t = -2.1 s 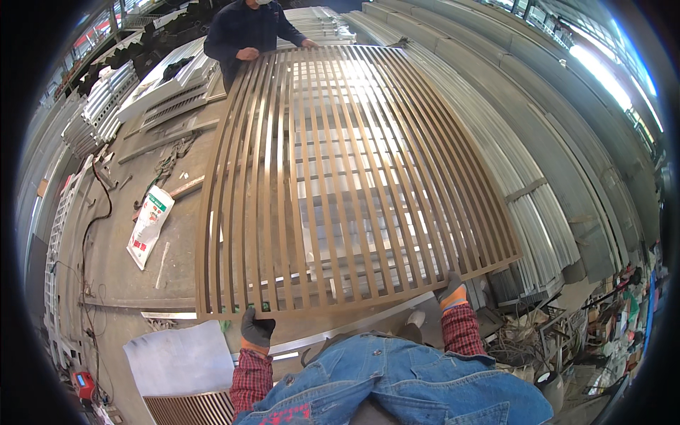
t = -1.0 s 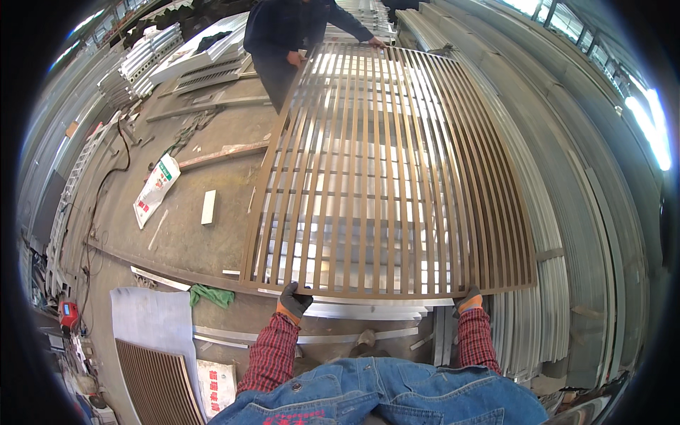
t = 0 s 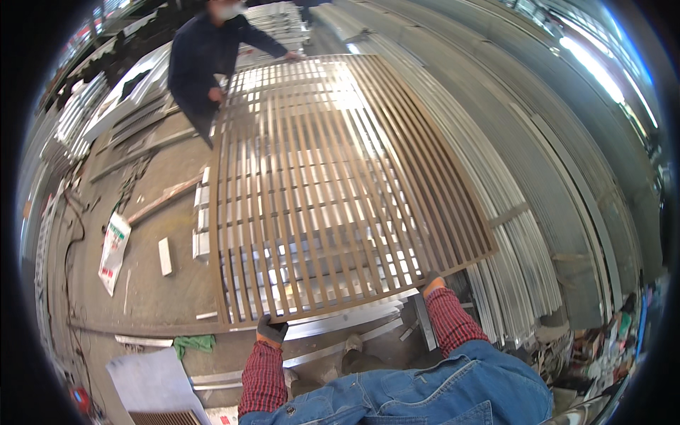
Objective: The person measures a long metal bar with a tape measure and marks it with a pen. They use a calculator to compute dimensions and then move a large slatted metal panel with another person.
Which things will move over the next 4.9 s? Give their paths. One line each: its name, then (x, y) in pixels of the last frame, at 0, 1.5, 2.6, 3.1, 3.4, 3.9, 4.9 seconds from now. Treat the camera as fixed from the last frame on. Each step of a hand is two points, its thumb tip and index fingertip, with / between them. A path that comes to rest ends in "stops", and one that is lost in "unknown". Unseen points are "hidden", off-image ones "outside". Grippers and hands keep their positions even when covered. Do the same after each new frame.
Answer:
large brown slatted metal panel: (331, 170) (334, 177) (295, 195) (295, 195) (295, 195) (295, 195) hidden
left hand: (268, 314)/(273, 310) (269, 318)/(275, 313) (285, 377)/(287, 380) outside outside outside (143, 412)/(149, 410)
right hand: (427, 268)/(421, 265) (424, 269)/(418, 269) (383, 337)/(386, 336) (306, 353)/(305, 345) (227, 356)/(232, 354) (208, 338)/(210, 333) (107, 348)/(110, 347)

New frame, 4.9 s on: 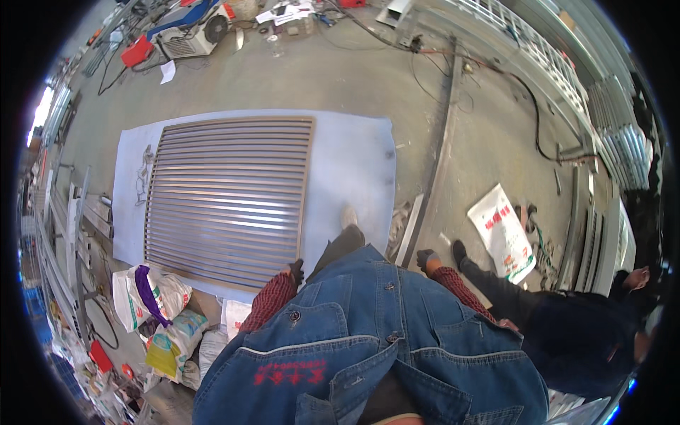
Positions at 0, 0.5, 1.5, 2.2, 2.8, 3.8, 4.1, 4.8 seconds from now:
left hand: (304, 257)/(305, 264) (285, 178)/(288, 187) (255, 94)/(261, 100) (225, 98)/(234, 99) (193, 78)/(200, 79) (149, 110)/(156, 106) (136, 113)/(143, 110) (121, 155)/(126, 153)
right hand: (414, 250)/(413, 253) (413, 174)/(413, 176) (323, 48)/(324, 48) (229, 34)/(232, 34) (160, 57)/(163, 58) (109, 121)/(111, 119) (76, 171)/(77, 174) (83, 212)/(84, 215)

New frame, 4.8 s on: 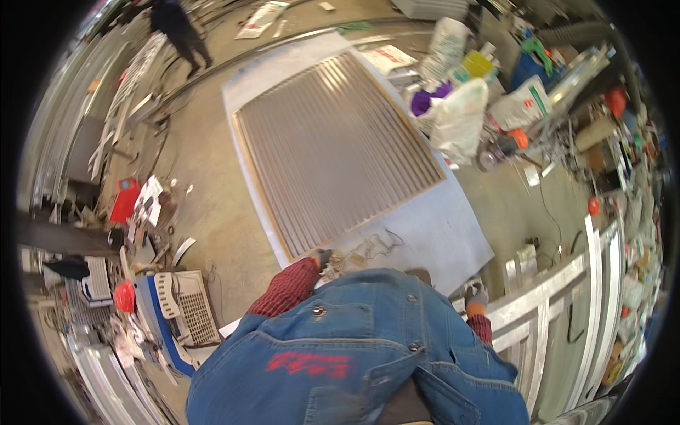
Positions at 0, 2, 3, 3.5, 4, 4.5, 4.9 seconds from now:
left hand: (332, 250)/(330, 254) (554, 150)/(550, 151) (612, 174)/(609, 173) (616, 215)/(613, 213) (623, 257)/(621, 254) (620, 297)/(619, 293) (609, 337)/(606, 334)

